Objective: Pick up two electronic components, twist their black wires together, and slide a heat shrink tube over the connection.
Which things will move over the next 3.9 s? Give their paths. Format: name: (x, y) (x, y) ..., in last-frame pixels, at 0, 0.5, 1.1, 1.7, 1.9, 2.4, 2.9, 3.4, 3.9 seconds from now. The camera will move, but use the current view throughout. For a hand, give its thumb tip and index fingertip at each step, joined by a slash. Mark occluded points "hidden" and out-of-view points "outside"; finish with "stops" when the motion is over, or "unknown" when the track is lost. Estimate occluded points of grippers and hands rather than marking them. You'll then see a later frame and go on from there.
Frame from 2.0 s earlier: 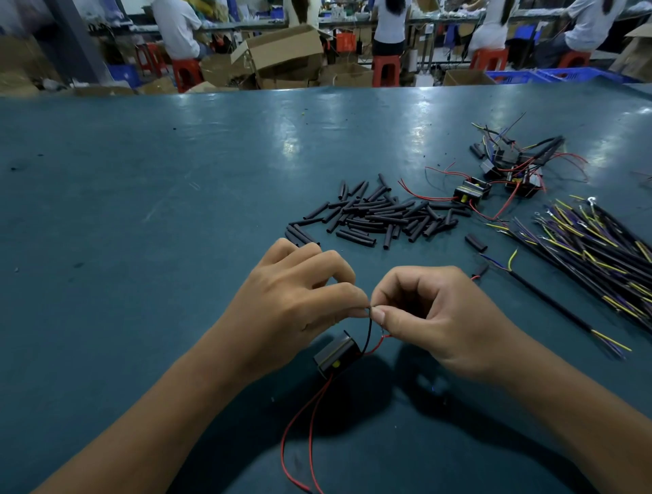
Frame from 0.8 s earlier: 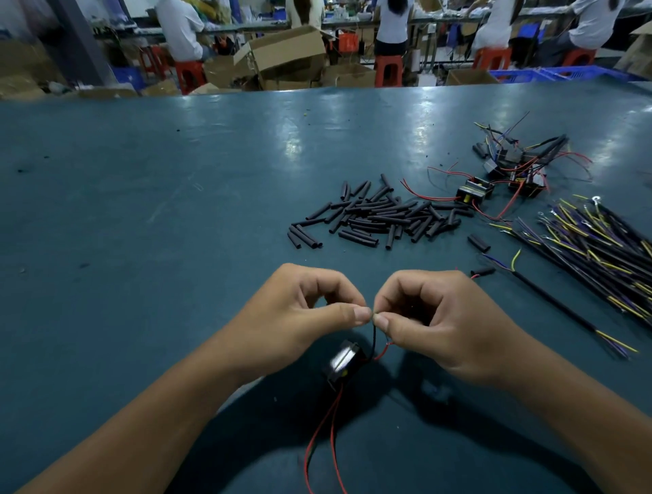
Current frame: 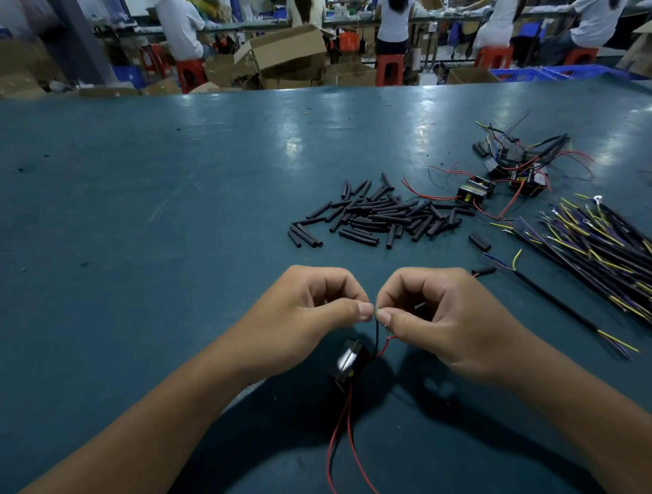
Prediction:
black electronic component with red and black wires: (348, 363) (340, 336) (339, 337) (340, 305) (339, 308) (335, 315) (325, 305) (331, 309) hidden
black electronic component with red and black wires: hidden hidden (423, 299) (429, 304) (428, 297) (417, 321) (413, 317) (421, 308) (412, 306)
left hand: (371, 304)/(366, 318) (337, 327)/(345, 319) (360, 285)/(371, 286) (368, 300)/(364, 295) (373, 291)/(372, 297) (358, 275)/(358, 279) (321, 322)/(318, 295) (320, 309)/(324, 313) (357, 277)/(337, 270)
right hand: (376, 317)/(386, 325) (389, 288)/(391, 293) (389, 296)/(392, 291) (390, 296)/(395, 296) (386, 293)/(392, 294) (441, 247)/(439, 250) (402, 307)/(408, 281) (403, 311)/(399, 285) (397, 287)/(403, 280)

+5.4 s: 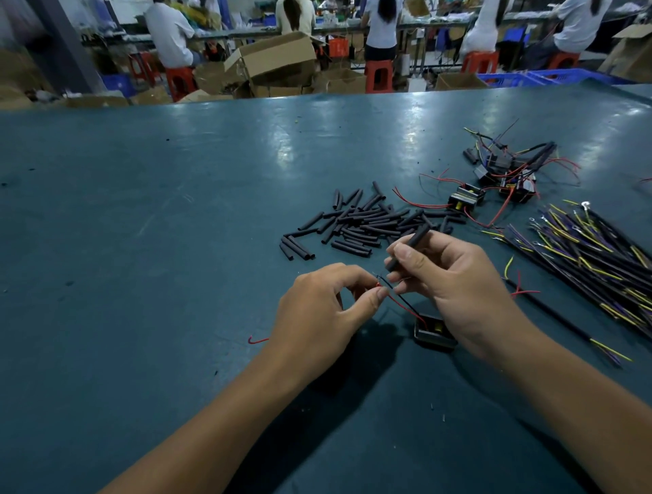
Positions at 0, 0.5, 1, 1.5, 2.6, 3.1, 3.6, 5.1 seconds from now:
black electronic component with red and black wires: (435, 332) (435, 332) (435, 332) (435, 332) (420, 328) stops
long black heat shrink tube: (407, 247) (402, 250) (395, 255) (387, 258) (381, 272) (370, 276) stops
left hand: (385, 286)/(381, 290) (389, 286)/(385, 291) (387, 294)/(378, 294) (386, 299)/(377, 285) (386, 290)/(378, 298) (384, 287)/(375, 290) (385, 295)/(370, 300) (386, 289)/(376, 289)
right hand: (398, 249)/(390, 253) (392, 254)/(383, 252) (384, 266)/(382, 262) (380, 279)/(387, 271) (392, 299)/(399, 303) (397, 310)/(405, 312) (393, 306)/(401, 308) (388, 309)/(395, 310)

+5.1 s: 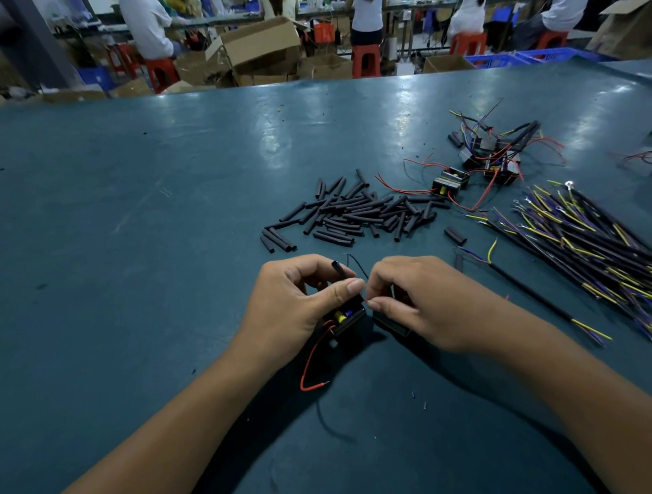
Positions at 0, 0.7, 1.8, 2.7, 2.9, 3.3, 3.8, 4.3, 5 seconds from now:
black electronic component with red and black wires: (346, 319) (350, 319) (324, 317) (334, 315) (334, 317) (338, 315) (340, 319) stops
long black heat shrink tube: (343, 275) (345, 281) (251, 213) (270, 252) (275, 263) stops
short black heat shrink tube: (459, 262) (459, 262) hidden (388, 256) (372, 242) (358, 254) (354, 266) (355, 267) (367, 253)
left hand: (361, 284)/(352, 284) (361, 291)/(362, 292) (260, 210)/(266, 226) (350, 274)/(354, 275) (352, 279)/(355, 261) (355, 278)/(358, 260) (360, 291)/(356, 274) (366, 293)/(361, 287) (366, 291)/(361, 286)
right hand: (366, 303)/(372, 304) (367, 302)/(373, 303) (371, 292)/(377, 295) (382, 243)/(376, 233) (375, 232)/(378, 228) (362, 244)/(367, 241) (355, 258)/(361, 251) (357, 258)/(366, 253) (368, 241)/(379, 238)

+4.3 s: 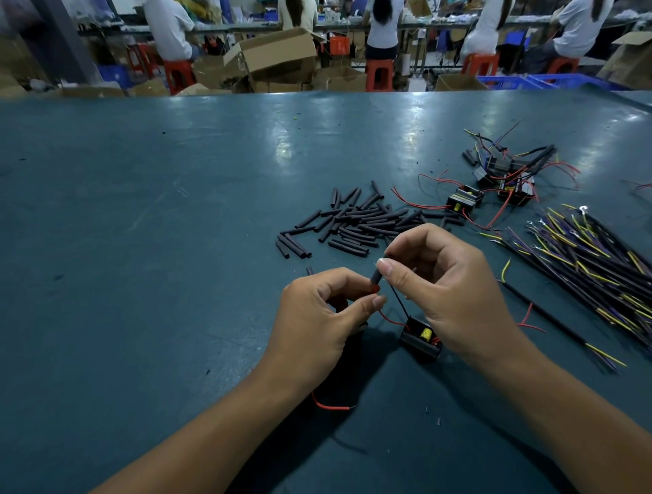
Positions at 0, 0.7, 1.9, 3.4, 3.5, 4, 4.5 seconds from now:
black electronic component with red and black wires: (421, 337) (421, 337) (421, 337) (401, 343) (388, 345) stops
short black heat shrink tube: (378, 274) (391, 261) (365, 296) (371, 302) stops
short black heat shrink tube: hidden hidden hidden hidden hidden (408, 243) (387, 253)
left hand: (384, 300)/(380, 294) (385, 298)/(381, 294) (348, 285)/(354, 269) (373, 276)/(379, 296) (376, 276)/(381, 292) (372, 280)/(384, 286) (373, 286)/(388, 286)
right hand: (379, 265)/(388, 261) (391, 249)/(402, 247) (361, 303)/(368, 271) (377, 237)/(394, 242) (378, 240)/(398, 245) (403, 239)/(390, 218) (387, 251)/(395, 242)

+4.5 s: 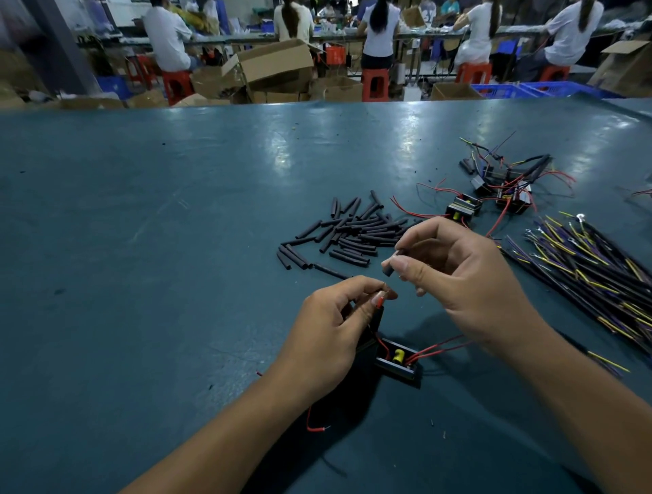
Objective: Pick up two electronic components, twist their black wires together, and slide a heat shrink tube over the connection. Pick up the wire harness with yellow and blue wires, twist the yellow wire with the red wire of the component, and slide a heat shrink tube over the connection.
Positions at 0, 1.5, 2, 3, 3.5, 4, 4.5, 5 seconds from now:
black electronic component with red and black wires: (366, 339) (351, 355) (362, 355) (368, 357) (362, 345) (359, 343) (354, 341) (349, 338)
black electronic component with red and black wires: (398, 360) (400, 368) (400, 368) (405, 368) (392, 353) (386, 345) (373, 338) (376, 343)
short black heat shrink tube: (376, 318) (364, 325) (368, 322) (373, 316) hidden hidden hidden hidden
short black heat shrink tube: (393, 264) (380, 290) (379, 301) (386, 304) (371, 299) (372, 298) (357, 286) (358, 290)
black wire harness with yellow and blue wires: hidden hidden hidden hidden hidden hidden (471, 261) (434, 271)
left hand: (379, 296)/(394, 297) (359, 318)/(359, 317) (355, 314)/(363, 316) (393, 321)/(380, 293) (380, 313)/(372, 293) (372, 309)/(373, 270) (361, 302)/(351, 257) (364, 270)/(369, 270)
right hand: (393, 261)/(401, 253) (373, 298)/(385, 277) (371, 311)/(380, 287) (385, 285)/(393, 272) (517, 244)/(532, 242) (562, 263)/(567, 261) (466, 229)/(449, 219) (439, 242)/(426, 225)

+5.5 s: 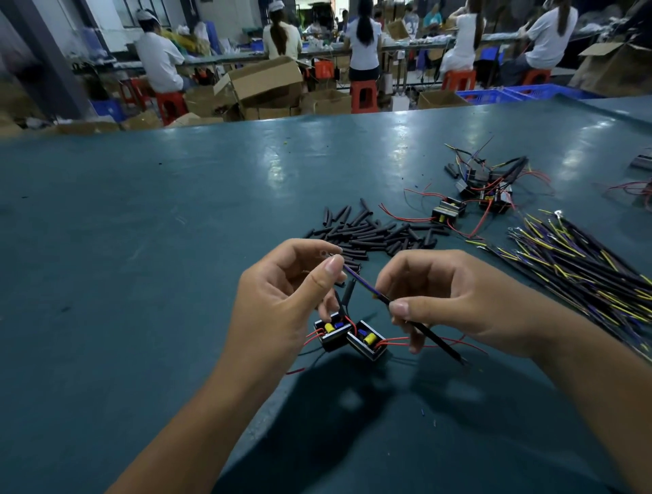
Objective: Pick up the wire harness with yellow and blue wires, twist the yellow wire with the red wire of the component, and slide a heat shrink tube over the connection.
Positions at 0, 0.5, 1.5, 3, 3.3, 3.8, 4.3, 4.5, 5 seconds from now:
black wire harness with yellow and blue wires: (407, 317) (406, 327) (397, 289) (414, 287) (411, 292) (412, 295) (411, 305) (420, 289) (420, 293)
left hand: (337, 261)/(342, 258) (317, 258)/(330, 270) (348, 272)/(353, 293) (355, 286)/(345, 308) (374, 293)/(360, 298) (353, 288)/(366, 299) (347, 308)/(362, 318) (328, 295)/(342, 305) (363, 284)/(365, 290)
right hand: (389, 308)/(380, 299) (387, 314)/(379, 309) (396, 258)/(394, 255) (378, 289)/(396, 295) (373, 294)/(392, 298) (366, 294)/(380, 299) (360, 301)/(370, 309) (374, 283)/(381, 291) (368, 289)/(374, 296)

